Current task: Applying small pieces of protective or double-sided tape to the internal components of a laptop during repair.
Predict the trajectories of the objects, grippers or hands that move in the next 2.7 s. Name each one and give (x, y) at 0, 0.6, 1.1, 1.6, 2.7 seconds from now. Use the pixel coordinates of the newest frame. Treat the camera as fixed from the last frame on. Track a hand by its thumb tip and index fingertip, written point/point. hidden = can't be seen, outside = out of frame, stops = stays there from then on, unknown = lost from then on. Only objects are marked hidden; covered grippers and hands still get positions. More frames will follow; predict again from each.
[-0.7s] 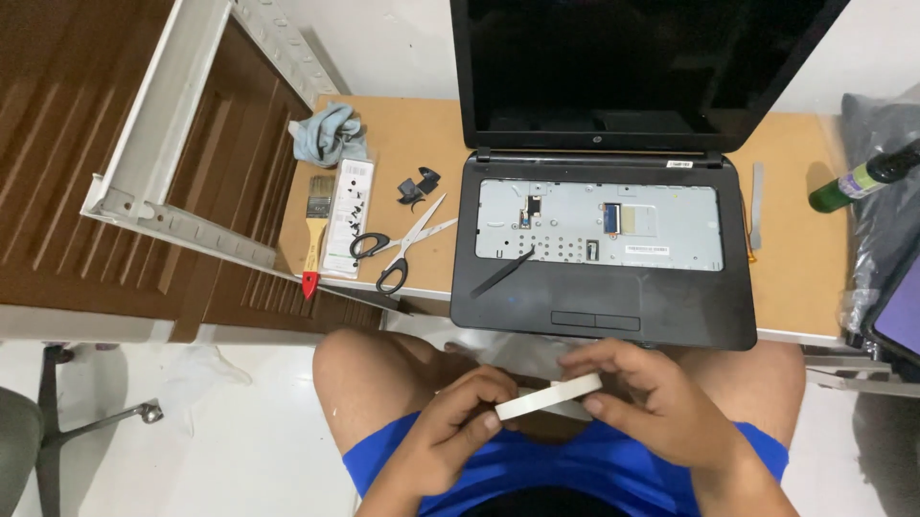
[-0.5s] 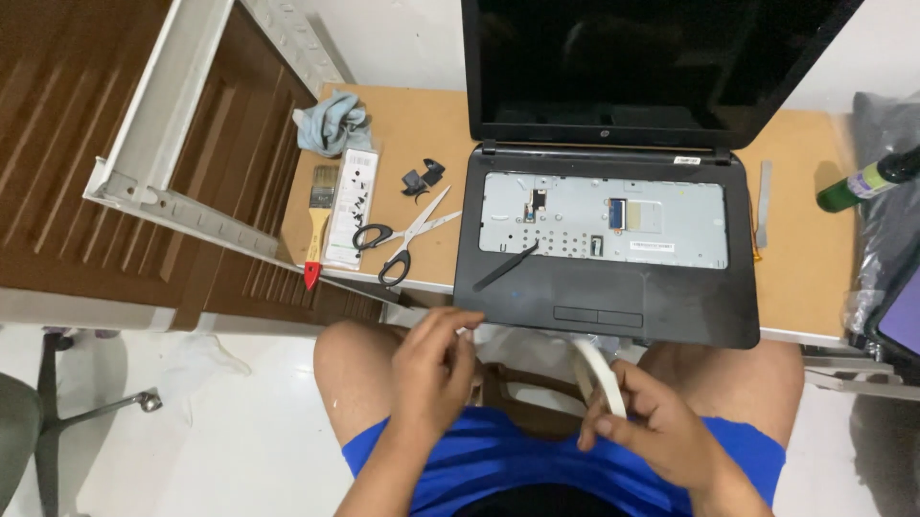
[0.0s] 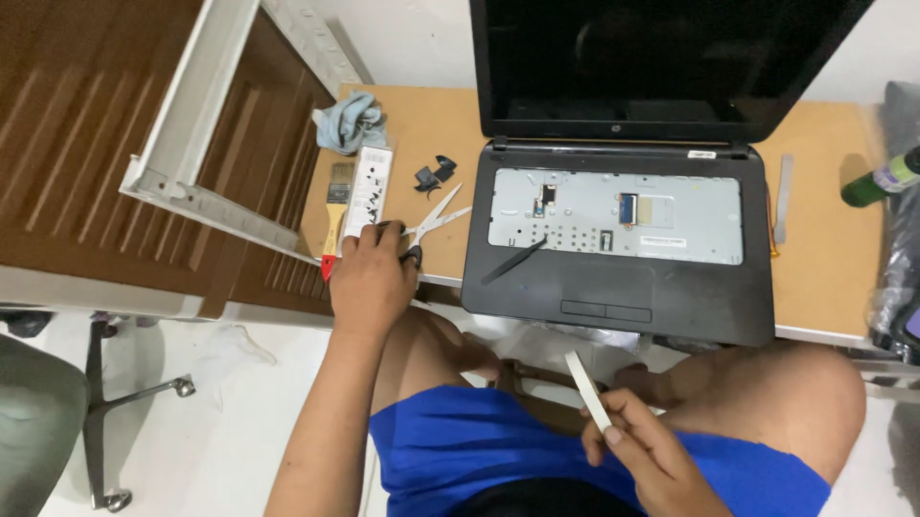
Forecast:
white tape roll: (588, 393) (590, 363) (593, 350) (597, 357) (592, 358)
black-handled scissors: (421, 230) (388, 234) (555, 386) (570, 386) (564, 383)
left hand: (409, 262)/(396, 225) (374, 270)/(372, 226) (541, 423)/(544, 362) (553, 428)/(563, 365) (544, 436)/(558, 360)
right hand: (605, 423)/(584, 422) (607, 396)/(589, 394) (602, 383)/(589, 376) (598, 386)/(591, 383) (591, 388)/(585, 379)

